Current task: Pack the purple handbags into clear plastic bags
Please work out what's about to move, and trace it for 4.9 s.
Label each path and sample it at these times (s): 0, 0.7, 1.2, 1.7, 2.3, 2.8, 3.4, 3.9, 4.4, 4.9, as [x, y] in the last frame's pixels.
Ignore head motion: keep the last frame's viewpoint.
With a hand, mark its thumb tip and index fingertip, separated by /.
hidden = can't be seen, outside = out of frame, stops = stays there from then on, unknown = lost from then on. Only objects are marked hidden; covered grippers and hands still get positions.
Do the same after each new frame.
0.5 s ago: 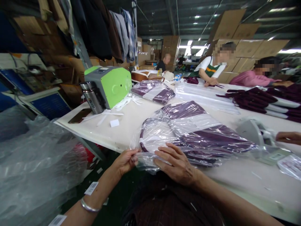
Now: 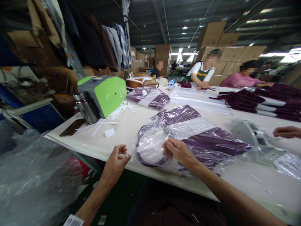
purple handbag in clear plastic bag: [182, 137] [183, 135] [183, 135] [182, 135] [181, 136] [179, 137] [176, 138] [178, 139] stops
left hand: [133, 154]/[128, 147] [147, 155]/[148, 149] [146, 146]/[142, 152] [149, 145]/[144, 147] [168, 134]/[166, 137] [168, 134]/[167, 137] [168, 133]/[165, 138] [169, 133]/[166, 137] [168, 133]/[166, 137] [166, 133]/[167, 137]
right hand: [164, 141]/[164, 148] [159, 135]/[159, 139] [171, 127]/[171, 130] [172, 133]/[173, 135] [174, 132]/[174, 135] [190, 130]/[190, 129] [276, 139]/[277, 145] unknown

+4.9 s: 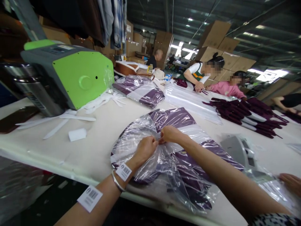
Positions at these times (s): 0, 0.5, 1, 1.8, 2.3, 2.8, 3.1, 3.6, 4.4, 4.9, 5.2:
left hand: [155, 142]/[156, 146] [156, 142]/[155, 146] [155, 142]/[156, 146] [157, 142]/[161, 142] [157, 142]/[162, 144] [159, 143]/[160, 144] [160, 144]/[159, 144] [159, 144]/[160, 144] [157, 143]/[158, 141] [155, 141]/[155, 139] [155, 142]/[155, 140]
right hand: [160, 143]/[165, 141] [172, 137]/[170, 136] [167, 150]/[158, 136] [169, 153]/[163, 135] [172, 150]/[167, 135] [265, 166]/[269, 169] [268, 167]/[276, 170] [280, 172]/[295, 178] [195, 161]/[199, 154] [161, 141]/[163, 133] [171, 135]/[176, 128]

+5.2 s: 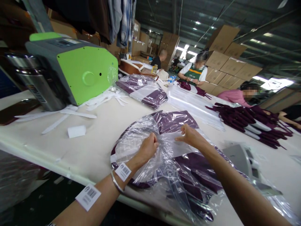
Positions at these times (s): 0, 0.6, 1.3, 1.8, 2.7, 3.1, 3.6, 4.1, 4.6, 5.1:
purple handbag in clear plastic bag: [170, 153] [168, 150] [164, 148] [167, 150] [175, 153] [170, 150] stops
left hand: [156, 144]/[156, 143] [160, 144]/[157, 143] [160, 146]/[156, 144] [162, 147]/[158, 144] [156, 140]/[154, 141] [159, 136]/[159, 135] [160, 139]/[159, 140] [165, 137]/[159, 138] [163, 139]/[158, 139] [158, 134]/[154, 133]
right hand: [173, 139]/[179, 132] [249, 213]/[241, 210] outside outside [170, 151]/[168, 154] [163, 144]/[168, 142] stops

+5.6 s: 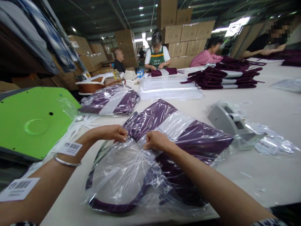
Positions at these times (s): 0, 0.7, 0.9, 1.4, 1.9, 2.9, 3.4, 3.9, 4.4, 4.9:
purple handbag in clear plastic bag: [154, 148] [157, 151] [157, 150] [158, 152] [157, 151] [154, 152] [149, 149] [149, 150] [153, 155] [152, 155]
left hand: [123, 141]/[119, 142] [149, 148]/[149, 150] [145, 146]/[147, 143] [144, 146]/[145, 139] [144, 146]/[140, 138] [142, 157]/[142, 144] [141, 157]/[143, 145] [140, 156]/[142, 145] [142, 158]/[143, 145] [144, 158]/[143, 144]
right hand: [145, 148]/[148, 143] [148, 145]/[148, 142] [152, 141]/[149, 143] [151, 145]/[151, 145] [145, 147]/[148, 148] [162, 144]/[162, 144] [253, 120]/[253, 127] [272, 131]/[274, 132] [235, 140]/[240, 144] [145, 151]/[149, 151]

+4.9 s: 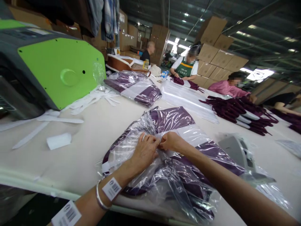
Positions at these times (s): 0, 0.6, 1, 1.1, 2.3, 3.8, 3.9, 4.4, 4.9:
purple handbag in clear plastic bag: [167, 153] [167, 151] [166, 153] [167, 152] [170, 153] [171, 150] [170, 149] [182, 153] [185, 154]
left hand: [157, 152]/[161, 140] [158, 155]/[160, 146] [155, 155]/[160, 148] [155, 154]/[159, 148] [159, 156]/[161, 147] [155, 126]/[154, 117] [153, 122]/[151, 116] [140, 130]/[140, 122] [112, 135]/[115, 129]
right hand: [161, 146]/[165, 148] [180, 144]/[183, 141] [271, 165]/[276, 173] [267, 164]/[269, 172] [231, 159]/[230, 161] [157, 160]/[159, 143] [156, 159]/[158, 142] [180, 180]/[175, 153] [178, 183]/[176, 158]

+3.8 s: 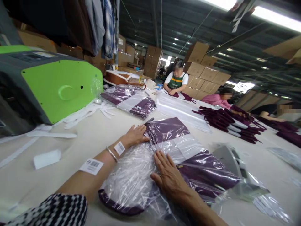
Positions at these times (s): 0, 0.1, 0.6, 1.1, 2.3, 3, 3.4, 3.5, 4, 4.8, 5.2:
purple handbag in clear plastic bag: [166, 163] [165, 162] [175, 167] [179, 167] [172, 170] [164, 169] [163, 172] [163, 173] [165, 169] [168, 166] [169, 167]
left hand: [149, 138]/[148, 129] [147, 134]/[146, 127] [134, 143]/[135, 134] [104, 150]/[108, 143] [97, 176]/[97, 179] [91, 185]/[93, 187] [91, 185]/[98, 176] [96, 184]/[107, 176] [111, 167]/[109, 171] [116, 172]/[121, 164] [109, 163]/[112, 162]
right hand: [151, 175]/[153, 156] [150, 175]/[152, 155] [174, 197]/[169, 167] [173, 201]/[170, 172] [104, 210]/[111, 188] [102, 186]/[110, 182] [109, 173]/[109, 178] [114, 170]/[112, 174] [129, 176]/[126, 167] [120, 181]/[116, 183] [133, 172]/[134, 161]

